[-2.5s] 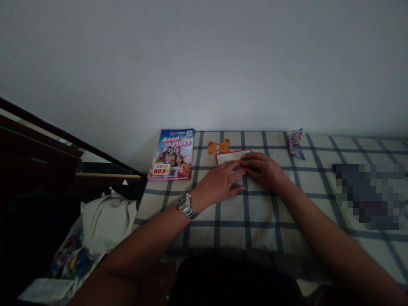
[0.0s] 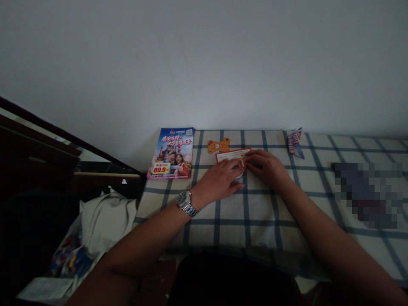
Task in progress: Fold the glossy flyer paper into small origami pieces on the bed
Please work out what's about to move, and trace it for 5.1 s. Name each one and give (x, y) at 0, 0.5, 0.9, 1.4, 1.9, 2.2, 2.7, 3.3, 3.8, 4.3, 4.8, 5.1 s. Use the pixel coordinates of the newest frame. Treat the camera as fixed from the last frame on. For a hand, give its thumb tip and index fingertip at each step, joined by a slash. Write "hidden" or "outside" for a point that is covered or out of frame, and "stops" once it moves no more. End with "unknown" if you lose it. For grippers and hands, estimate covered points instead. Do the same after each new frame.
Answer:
right hand: (247, 164)/(244, 163) (248, 163)/(247, 163) (248, 163)/(248, 162) (251, 159)/(249, 159) (255, 153)/(253, 156) (255, 155)/(253, 156) (251, 160)/(249, 160) (254, 154)/(253, 156) (254, 155)/(253, 156) (251, 162)/(250, 160) (249, 164)/(250, 159) (251, 159)/(251, 159)

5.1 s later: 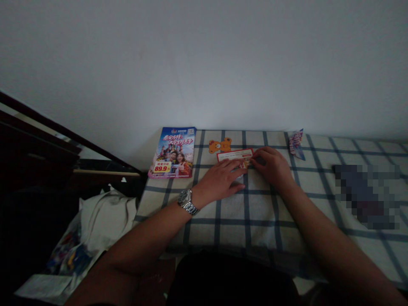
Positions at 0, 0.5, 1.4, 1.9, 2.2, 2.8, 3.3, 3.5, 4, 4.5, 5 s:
left hand: (243, 187)/(248, 172) (243, 187)/(247, 172) (242, 185)/(247, 171) (241, 179)/(243, 167) (240, 179)/(243, 168) (239, 181)/(245, 168) (238, 181)/(243, 176) (237, 178)/(242, 173) (236, 179)/(241, 174) stops
right hand: (252, 159)/(252, 160) (256, 154)/(255, 156) (248, 165)/(249, 164) (246, 169)/(246, 163) (245, 173)/(244, 164) (245, 173)/(244, 165) (246, 170)/(244, 167) (246, 170)/(245, 169) (246, 169)/(242, 168) (244, 174)/(240, 167) (244, 173)/(241, 168)

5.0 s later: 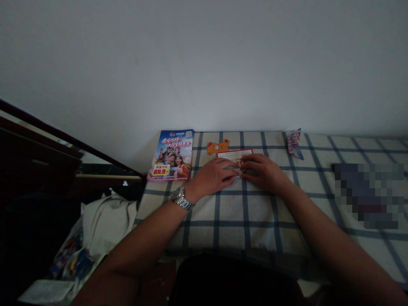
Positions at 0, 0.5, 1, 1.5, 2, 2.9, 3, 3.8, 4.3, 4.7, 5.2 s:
left hand: (236, 178)/(238, 176) (236, 179)/(238, 176) (230, 177)/(234, 177) (231, 174)/(233, 173) (231, 173)/(236, 166) (233, 167)/(234, 161) (233, 166)/(234, 162) (234, 165)/(233, 163) (235, 169)/(236, 165) (232, 175)/(235, 171) (232, 176)/(237, 170)
right hand: (243, 174)/(240, 169) (241, 176)/(239, 168) (243, 176)/(241, 169) (242, 178)/(237, 177) (241, 183)/(235, 180) (241, 180)/(237, 178) (241, 179)/(237, 178) (241, 178)/(235, 176) stops

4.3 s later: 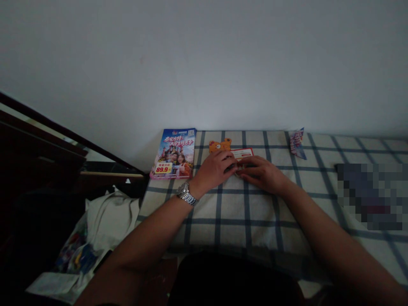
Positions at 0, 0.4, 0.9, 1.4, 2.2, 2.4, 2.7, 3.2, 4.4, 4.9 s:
left hand: (237, 168)/(238, 164) (233, 174)/(236, 170) (233, 175)/(239, 169) (235, 177)/(241, 168) (234, 176)/(239, 167) (234, 175)/(240, 166) (233, 173)/(240, 165) (235, 176)/(241, 166) stops
right hand: (242, 177)/(236, 176) (242, 176)/(235, 175) (243, 176)/(236, 174) (244, 174)/(238, 172) (243, 175)/(237, 170) (243, 174)/(237, 169) (243, 175)/(237, 171) (245, 172)/(238, 166) stops

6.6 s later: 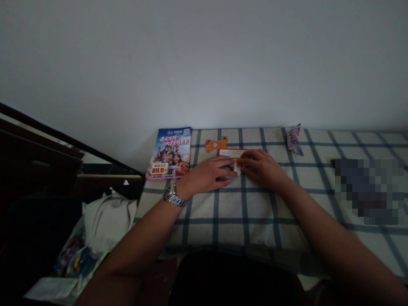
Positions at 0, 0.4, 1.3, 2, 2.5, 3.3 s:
left hand: (231, 181)/(238, 177) (232, 184)/(237, 177) (232, 184)/(241, 167) stops

